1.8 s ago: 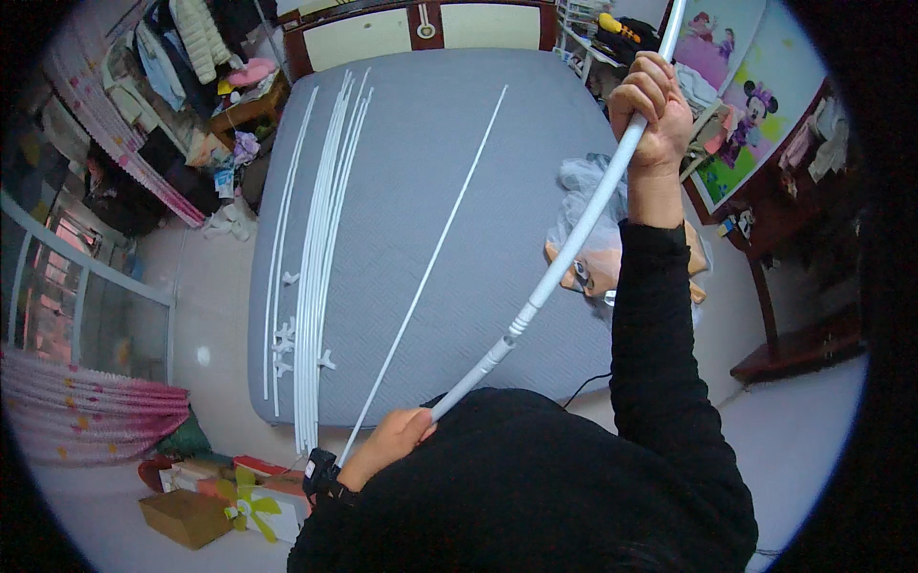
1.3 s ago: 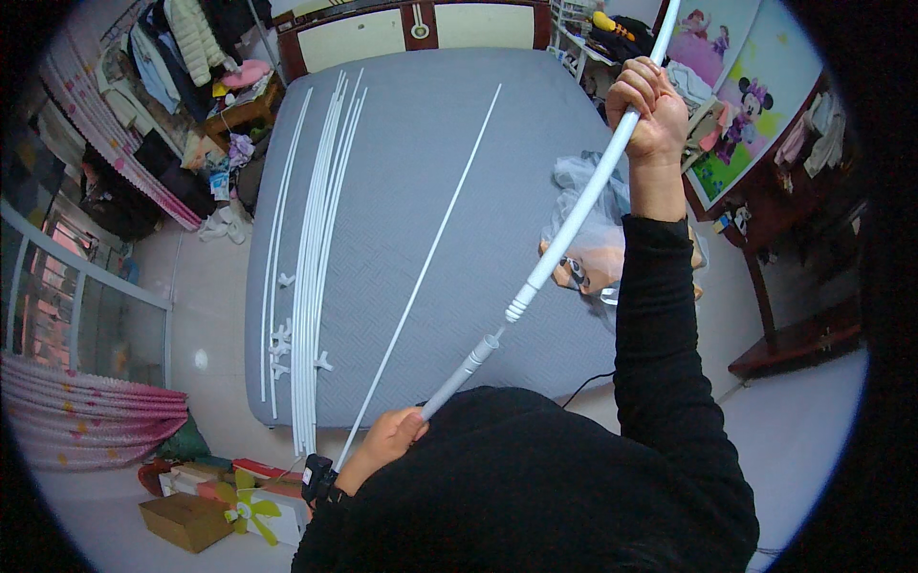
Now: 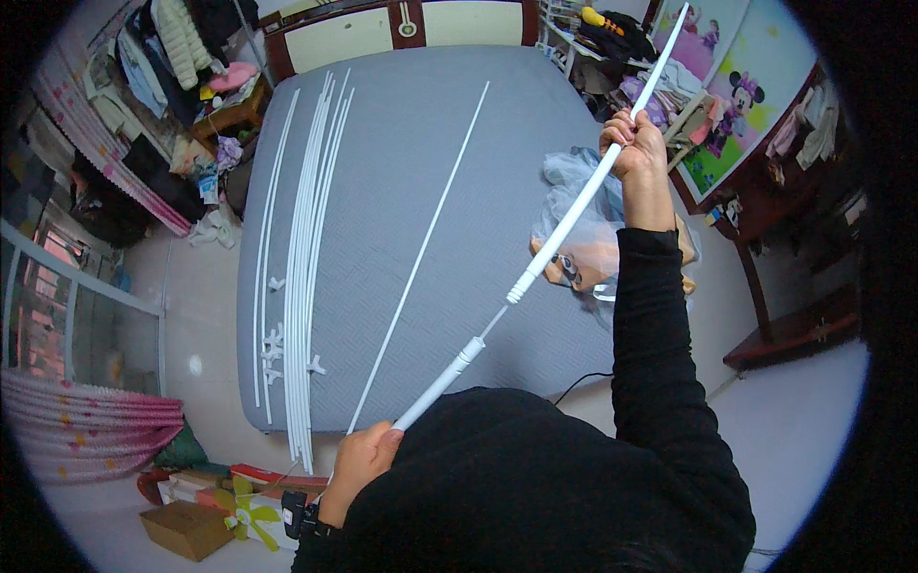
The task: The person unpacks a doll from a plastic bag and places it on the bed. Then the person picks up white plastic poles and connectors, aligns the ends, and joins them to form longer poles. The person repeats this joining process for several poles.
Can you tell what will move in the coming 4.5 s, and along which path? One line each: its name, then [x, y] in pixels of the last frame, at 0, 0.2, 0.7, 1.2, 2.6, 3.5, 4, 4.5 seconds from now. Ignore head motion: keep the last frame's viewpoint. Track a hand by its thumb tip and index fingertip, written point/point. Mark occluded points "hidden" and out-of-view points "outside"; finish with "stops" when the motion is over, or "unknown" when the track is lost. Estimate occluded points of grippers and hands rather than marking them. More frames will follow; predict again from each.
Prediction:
white sectional pole with inner cord: [495, 321] [483, 316] [451, 296] [412, 342] [405, 342] [395, 343] stops
left hand: [400, 429]/[389, 443] [393, 426]/[383, 440] [397, 396]/[387, 384] [395, 365]/[386, 347] [372, 383]/[377, 370] [346, 372]/[343, 359] stops
right hand: [645, 109]/[629, 115] [641, 102]/[627, 113] [640, 140]/[631, 155] [619, 187]/[615, 198] [642, 189]/[634, 178] [672, 193]/[666, 168] stops

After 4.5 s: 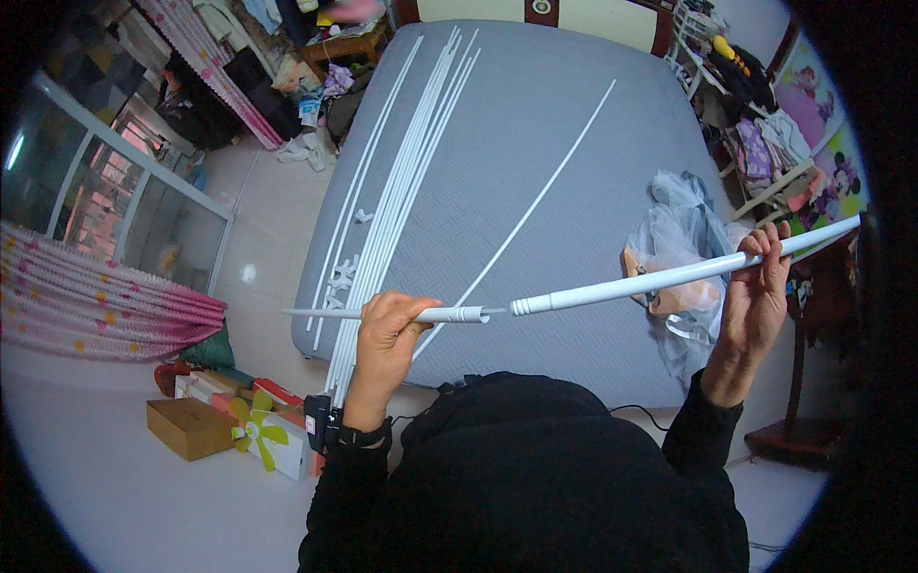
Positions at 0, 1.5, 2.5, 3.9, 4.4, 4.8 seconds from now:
white sectional pole with inner cord: [505, 309] [569, 368] [562, 347] [543, 352] [535, 334] [514, 325]
left hand: [433, 320]/[435, 304] [553, 377]/[531, 382] [535, 367]/[527, 361] [531, 367]/[526, 363] [524, 349]/[519, 338] [504, 338]/[501, 323]
right hand: [777, 251]/[778, 224] [729, 232]/[717, 223] [736, 225]/[726, 221] [765, 220]/[751, 202] [751, 219]/[735, 198] [725, 219]/[710, 212]

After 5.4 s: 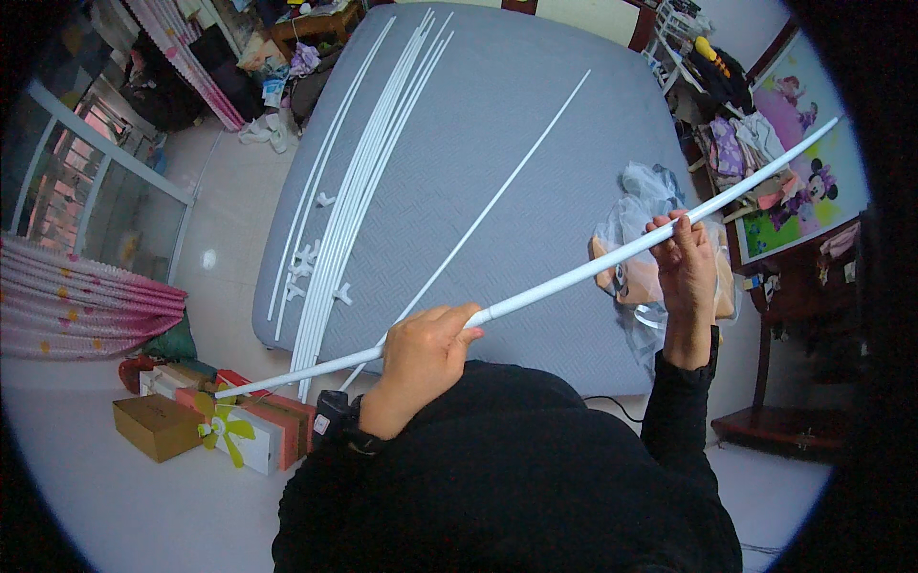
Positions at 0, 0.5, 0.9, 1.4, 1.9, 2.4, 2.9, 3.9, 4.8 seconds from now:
white sectional pole with inner cord: [483, 315] [506, 360] [495, 341] [520, 364] [490, 295] [434, 282] [427, 270] [543, 343] [553, 258]
left hand: [476, 330]/[475, 311] [486, 378]/[464, 381] [473, 365]/[444, 367] [491, 363]/[468, 397] [462, 319]/[438, 320] [437, 291]/[431, 284] [418, 277]/[413, 271] [400, 382]/[386, 402] [428, 313]/[397, 325]
right hand: [686, 220]/[673, 215] [763, 184]/[747, 192] [758, 201]/[738, 201] [778, 183]/[764, 189] [715, 185]/[697, 170] [702, 215]/[690, 199] [682, 214]/[670, 201] [790, 217]/[784, 205] [631, 214]/[622, 222]

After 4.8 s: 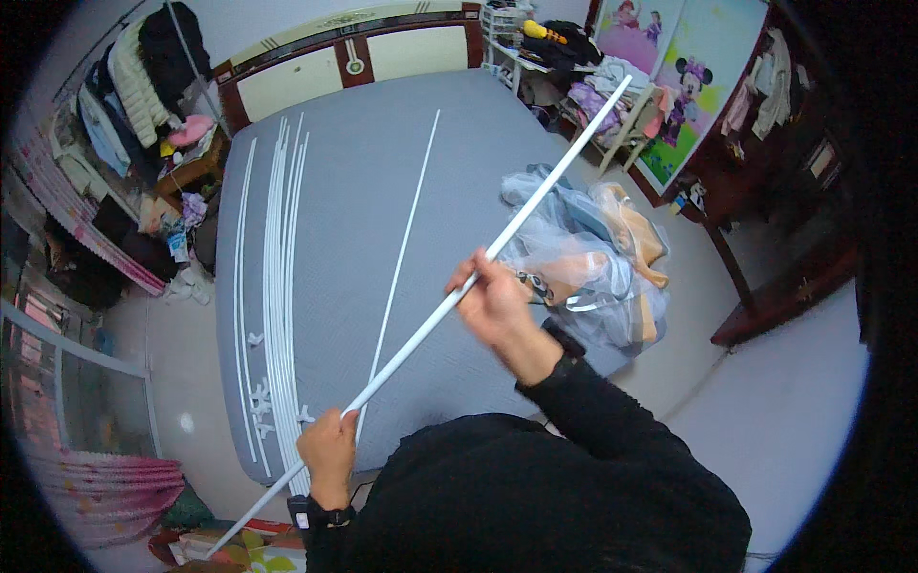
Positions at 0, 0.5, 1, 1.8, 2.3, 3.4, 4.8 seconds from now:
white sectional pole with inner cord: [433, 321] [477, 332] [477, 322] [460, 335] [480, 322] [488, 316] [487, 344]
left hand: [358, 410]/[340, 429] [355, 436]/[347, 456] [367, 446]/[362, 449] [353, 435]/[354, 443] [367, 434]/[347, 436] [368, 437]/[358, 432] [376, 448]/[361, 457]
right hand: [483, 247]/[478, 259] [609, 184]/[589, 217] [602, 177]/[579, 180] [575, 192]/[560, 195] [607, 183]/[591, 186] [612, 189]/[592, 188] [613, 191]/[600, 184]

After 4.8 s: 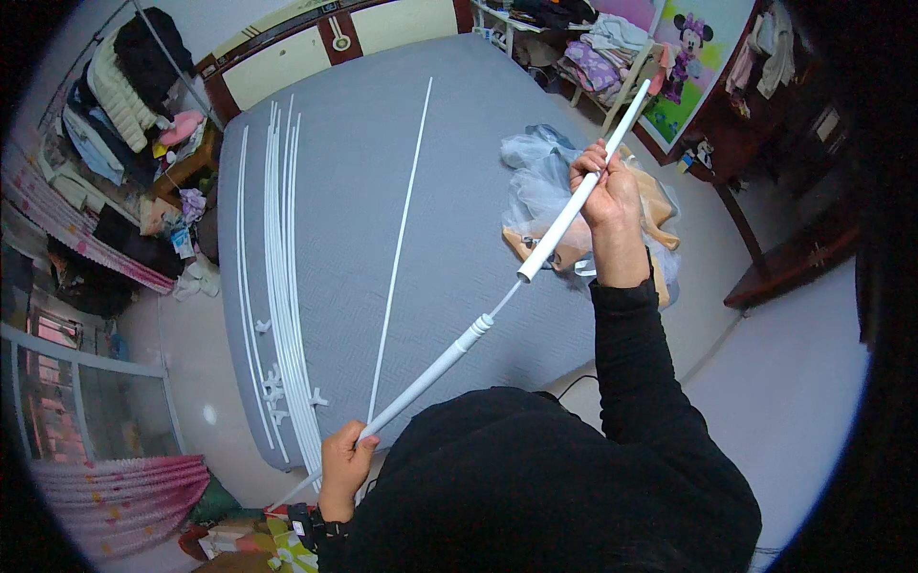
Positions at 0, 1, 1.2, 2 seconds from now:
left hand: [379, 434]/[365, 444] [377, 435]/[361, 450] [378, 435]/[362, 450] [391, 454]/[379, 466]
right hand: [615, 151]/[600, 143] [620, 154]/[603, 148] [621, 155]/[604, 148] [639, 136]/[620, 132]

